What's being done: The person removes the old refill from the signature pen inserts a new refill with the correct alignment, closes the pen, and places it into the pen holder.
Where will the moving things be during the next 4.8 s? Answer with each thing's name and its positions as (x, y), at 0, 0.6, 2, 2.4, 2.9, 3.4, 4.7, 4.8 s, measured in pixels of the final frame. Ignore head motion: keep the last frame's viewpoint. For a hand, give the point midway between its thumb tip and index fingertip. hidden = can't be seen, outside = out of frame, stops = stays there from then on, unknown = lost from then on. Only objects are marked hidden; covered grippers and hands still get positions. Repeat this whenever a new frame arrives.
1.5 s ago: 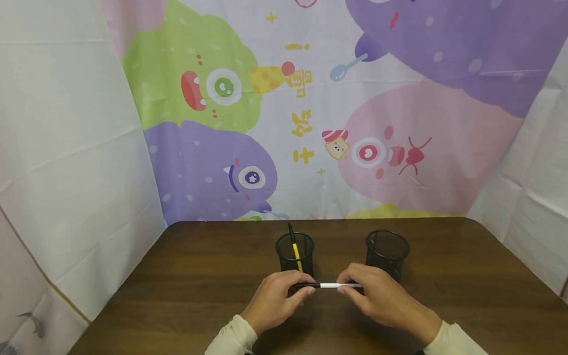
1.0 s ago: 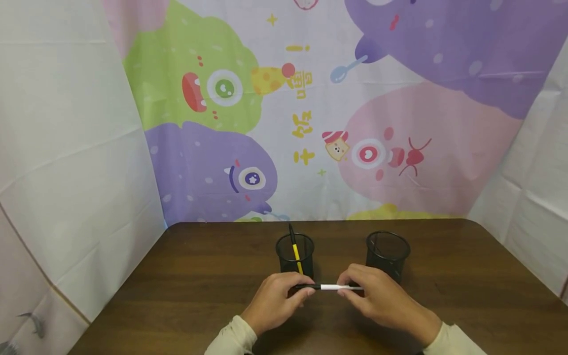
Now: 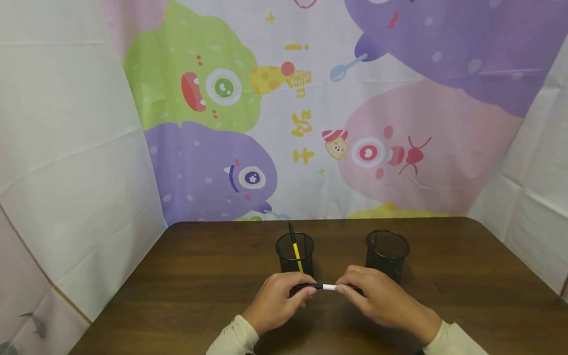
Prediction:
white pen barrel: (337, 287) (339, 286) (342, 282) (344, 280) (344, 279) (347, 276) stops
black pen grip section: (307, 287) (307, 286) (300, 282) (298, 281) (296, 278) stops
left hand: (313, 283) (311, 282) (306, 278) (305, 277) (303, 273) (302, 272) stops
right hand: (330, 285) (331, 283) (334, 280) (337, 278) (337, 277) (341, 274) stops

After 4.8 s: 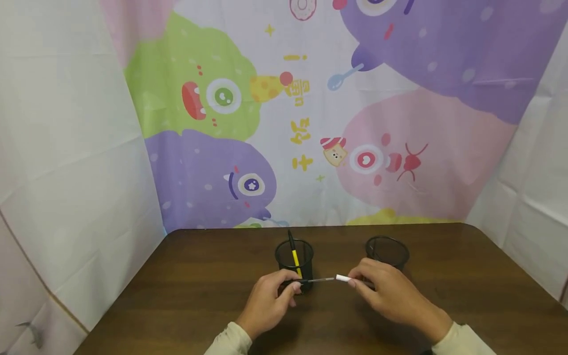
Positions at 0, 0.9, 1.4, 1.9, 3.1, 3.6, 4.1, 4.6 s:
white pen barrel: (350, 280) (348, 291) (351, 300) (353, 306) (353, 310) (354, 311) (354, 314) (355, 318)
right hand: (343, 277) (344, 287) (345, 296) (346, 303) (349, 308) stops

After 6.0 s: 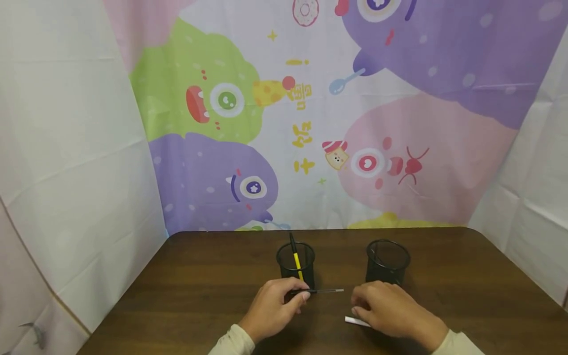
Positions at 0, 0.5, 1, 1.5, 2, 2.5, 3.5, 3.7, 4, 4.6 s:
black pen grip section: (301, 291) (302, 293) (303, 294) (304, 295) (305, 296) (306, 297) stops
left hand: (307, 287) (308, 289) (309, 290) (310, 290) (311, 290) (313, 292) (315, 292) stops
right hand: (345, 303) (341, 299) (338, 298) (333, 291) (329, 290) (329, 292) (328, 294) (328, 295) stops

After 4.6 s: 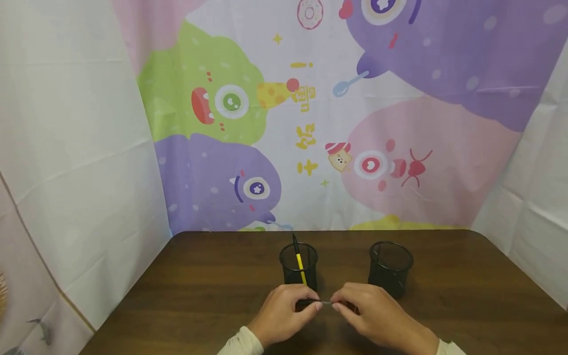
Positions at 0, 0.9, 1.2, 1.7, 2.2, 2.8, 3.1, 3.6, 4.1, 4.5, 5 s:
thin pen refill: (326, 302) (326, 303) (327, 304) (327, 307) (328, 307) (328, 307) (328, 305) (329, 303) (333, 303) (336, 300) (337, 298)

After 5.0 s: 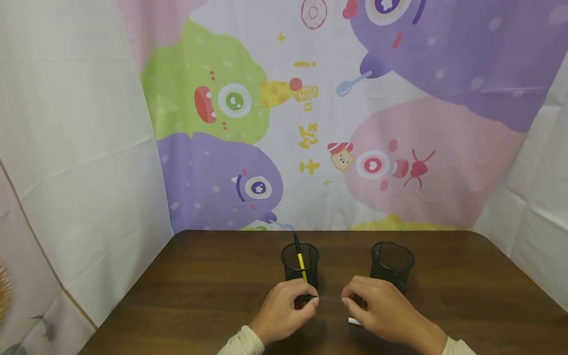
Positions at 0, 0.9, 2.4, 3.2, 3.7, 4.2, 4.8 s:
thin pen refill: (339, 298) (342, 296) (356, 288) (363, 302) (364, 307) (364, 313) (365, 314)
right hand: (338, 295) (340, 293) (353, 284) (358, 296) (360, 303) (361, 307) (363, 308)

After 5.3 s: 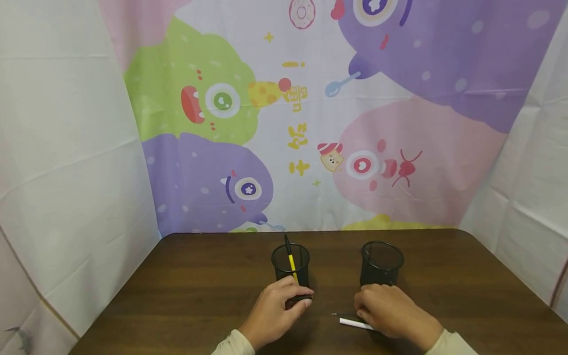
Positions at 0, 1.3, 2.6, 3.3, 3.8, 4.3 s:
right hand: (352, 308) (346, 295) (354, 276) (353, 268) (351, 257) (362, 252)

